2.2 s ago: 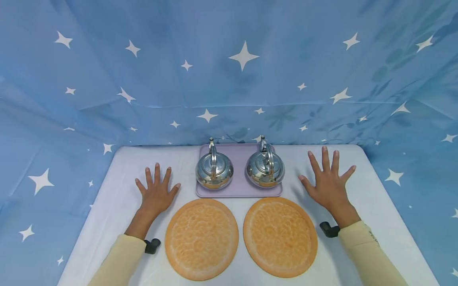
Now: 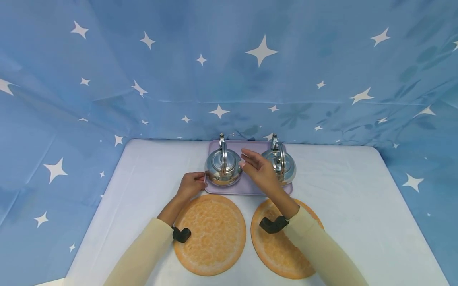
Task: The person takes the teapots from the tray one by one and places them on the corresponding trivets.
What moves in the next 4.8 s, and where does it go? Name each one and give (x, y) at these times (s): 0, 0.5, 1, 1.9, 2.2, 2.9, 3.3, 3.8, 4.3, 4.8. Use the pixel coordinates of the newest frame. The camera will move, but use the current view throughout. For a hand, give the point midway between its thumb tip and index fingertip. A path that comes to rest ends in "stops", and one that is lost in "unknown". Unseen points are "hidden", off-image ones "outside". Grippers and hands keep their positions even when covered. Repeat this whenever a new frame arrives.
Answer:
shiny steel teapot: (223, 167) (223, 167) (222, 166) (222, 167) (222, 169) (221, 177) (220, 189) (217, 208) (214, 220) (211, 228)
right hand: (245, 157) (228, 165) (223, 165) (224, 167) (226, 168) (226, 177) (227, 192) (223, 215) (216, 229) (212, 239)

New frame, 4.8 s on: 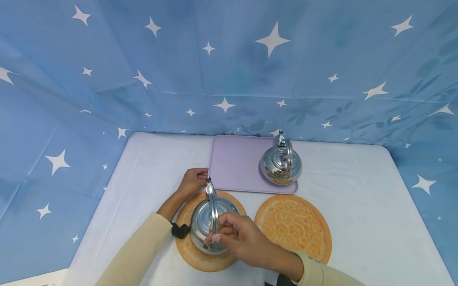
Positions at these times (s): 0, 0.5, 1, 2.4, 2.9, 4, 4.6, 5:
right hand: (216, 237) (214, 241) (214, 241) (220, 235) (233, 222) (281, 191) (299, 182) (305, 177)

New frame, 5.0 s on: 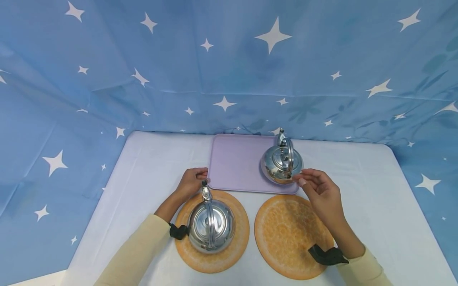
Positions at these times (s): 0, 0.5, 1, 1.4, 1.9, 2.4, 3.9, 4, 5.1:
shiny steel teapot: (282, 164) (282, 164) (282, 164) (282, 164) (282, 164) (281, 164) (282, 168) (282, 168) (284, 176)
right hand: (306, 177) (312, 171) (307, 161) (305, 159) (298, 156) (290, 158) (290, 160) (290, 161) (296, 175)

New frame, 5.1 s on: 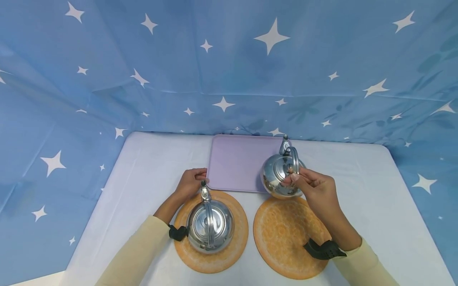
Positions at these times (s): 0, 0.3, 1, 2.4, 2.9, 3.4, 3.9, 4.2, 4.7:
shiny steel teapot: (283, 176) (284, 178) (287, 187) (285, 211) (293, 222) (292, 227) stops
right hand: (295, 174) (297, 179) (302, 191) (300, 219) (308, 230) (307, 237) (304, 240) stops

